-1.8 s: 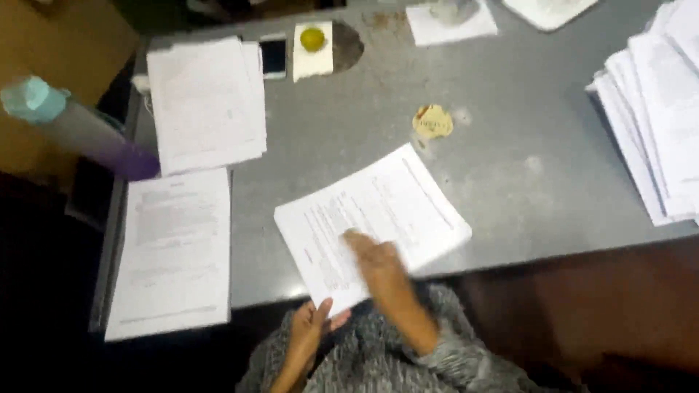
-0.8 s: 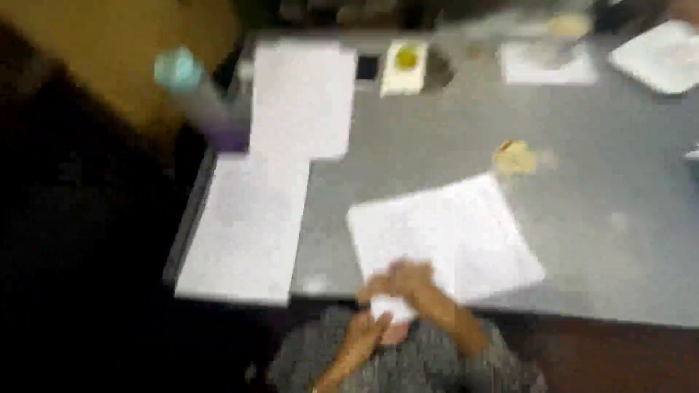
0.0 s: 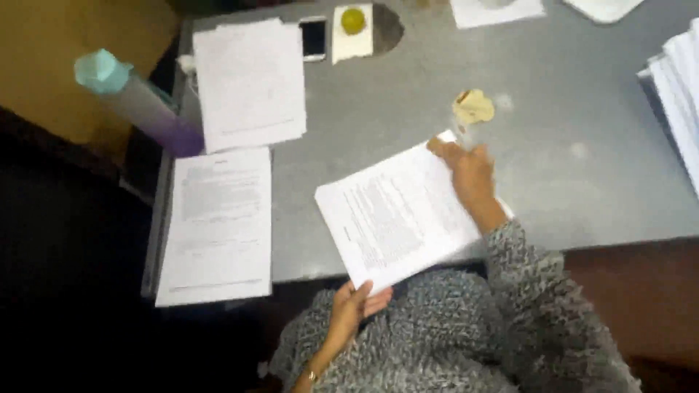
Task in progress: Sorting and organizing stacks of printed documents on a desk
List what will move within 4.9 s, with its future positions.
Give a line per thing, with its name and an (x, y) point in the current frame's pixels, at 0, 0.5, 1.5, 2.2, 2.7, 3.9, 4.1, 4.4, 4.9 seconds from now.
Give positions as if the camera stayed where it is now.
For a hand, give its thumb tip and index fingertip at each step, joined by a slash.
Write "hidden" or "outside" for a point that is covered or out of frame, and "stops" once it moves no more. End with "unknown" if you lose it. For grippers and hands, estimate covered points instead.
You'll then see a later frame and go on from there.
flat wooden block: (450, 156) (503, 199) (521, 206) stops
neat stack of printed sheets: (406, 210) (408, 207) (405, 218) (429, 218) (417, 191) (401, 238) (400, 237) (394, 234) (379, 229)
left hand: (370, 281)/(376, 275) (373, 281)/(377, 279) (338, 260)/(323, 245) (350, 246)/(337, 227) (346, 249)/(327, 229) (329, 256)/(334, 263) (329, 256)/(335, 261) (324, 254)/(327, 261) (314, 250)/(318, 259)
right hand: (449, 158)/(441, 154) (487, 191)/(487, 196) (466, 263)/(462, 246) (465, 232)/(477, 225) (465, 240)/(486, 231) (498, 248)/(484, 256) (497, 246)/(479, 253) (487, 243)/(480, 231) (457, 282)/(443, 262)

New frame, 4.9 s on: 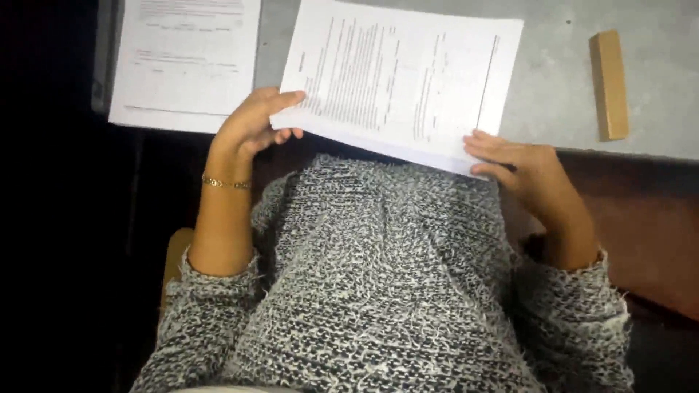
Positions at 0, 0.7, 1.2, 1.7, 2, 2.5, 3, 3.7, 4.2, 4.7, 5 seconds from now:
flat wooden block: (609, 85) (609, 85) (609, 85) (609, 85) (609, 85) (609, 85) (643, 67) (627, 39) (329, 162) (294, 18) (414, 93)
neat stack of printed sheets: (395, 85) (395, 81) (397, 83) (401, 83) (405, 81) (407, 83) (436, 58) (428, 62) (428, 70) (438, 66) (427, 69)
left hand: (304, 97)/(309, 109) (297, 100)/(299, 118) (297, 103)/(298, 119) (299, 103)/(302, 117) (300, 100)/(305, 117) (303, 100)/(310, 119) (356, 133)/(358, 132) (364, 145)/(355, 135) (352, 172)/(361, 170) (344, 164)/(356, 163) (346, 162)/(357, 161)
right hand: (474, 176)/(466, 147) (482, 152)/(467, 146) (475, 185)/(459, 168) (483, 183)/(462, 170) (487, 157)/(471, 148) (493, 152)/(477, 146) (615, 92)/(634, 52) (609, 46)/(614, 3) (333, 161)/(324, 156) (299, 33)/(283, 17) (398, 79)/(383, 76)

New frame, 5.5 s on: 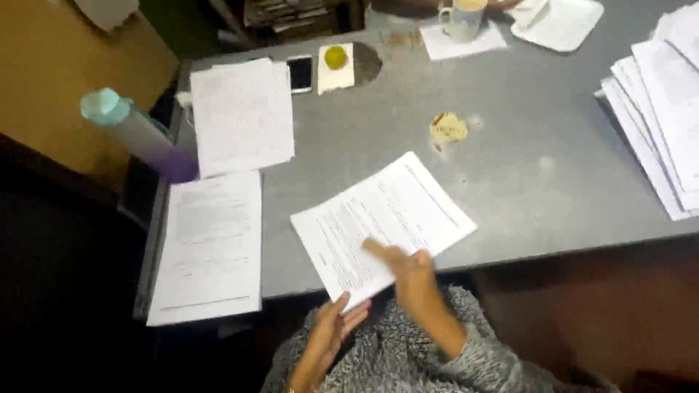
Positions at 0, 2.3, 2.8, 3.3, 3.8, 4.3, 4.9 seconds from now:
flat wooden block: (387, 254) (495, 207) (495, 207) (495, 207) (495, 207) (505, 205) (334, 194)
neat stack of printed sheets: (382, 227) (273, 268) (231, 245) (215, 243) (212, 202) stops
left hand: (348, 296)/(354, 287) (169, 237)/(178, 203) (194, 198)/(201, 184) (207, 232)/(214, 213) unknown
right hand: (376, 251)/(367, 238) (298, 332)/(299, 336) (223, 302)/(225, 309) (311, 314)/(303, 311) (637, 127)/outside (682, 133)/outside (679, 90)/outside

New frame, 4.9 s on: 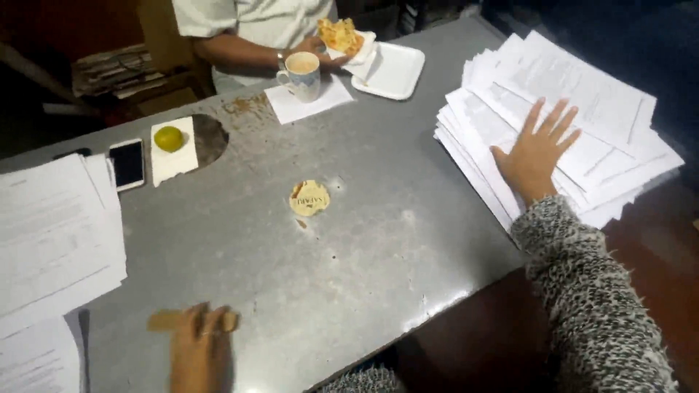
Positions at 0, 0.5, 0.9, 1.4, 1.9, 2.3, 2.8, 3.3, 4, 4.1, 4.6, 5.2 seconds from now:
flat wooden block: (193, 321) (135, 355) (131, 350) (131, 352) (134, 353) (134, 354) (134, 354) (138, 352) (123, 360) stops
loose fanned bunch of printed sheets: (562, 115) (567, 113) (550, 121) (546, 121) (545, 124) (545, 126) (545, 126) (550, 129) (382, 239) (354, 271) (316, 322) (310, 330)
left hand: (223, 332)/(224, 309) (171, 362)/(161, 334) (169, 354)/(159, 332) (169, 357)/(160, 335) (172, 358)/(161, 335) (171, 358)/(160, 336) (173, 358)/(162, 335) (176, 355)/(164, 334) (195, 351)/(248, 337) (188, 361)/(252, 342) (243, 392)/(243, 384) outside/(245, 377)
right hand: (487, 143)/(544, 96) (535, 127)/(541, 121) (464, 163)/(496, 124) (467, 164)/(494, 125) (465, 164)/(495, 124) (469, 165)/(493, 124) (478, 153)/(493, 121) (498, 145)/(501, 127) (374, 291)/(348, 270) (363, 335)/(324, 311) outside/(327, 372) (243, 306)/(222, 299)

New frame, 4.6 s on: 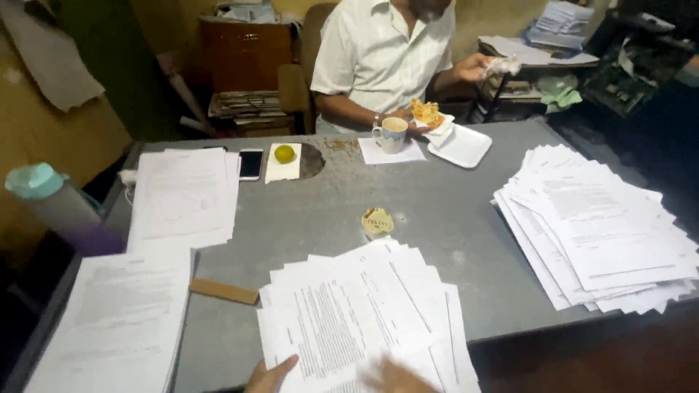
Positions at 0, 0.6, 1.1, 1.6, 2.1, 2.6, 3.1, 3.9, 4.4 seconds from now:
left hand: (295, 354)/(290, 354) (298, 352)/(296, 345) (296, 353)/(294, 347) (296, 355)/(291, 349) (297, 354)/(290, 349) (298, 353)/(290, 354) (293, 345)/(288, 350) (289, 381)/(282, 356) (265, 330)/(257, 340)
right hand: (364, 386)/(373, 349) (359, 239)/(403, 183) (422, 240)/(470, 180) (420, 241)/(454, 185) (587, 239)/(677, 181) unknown

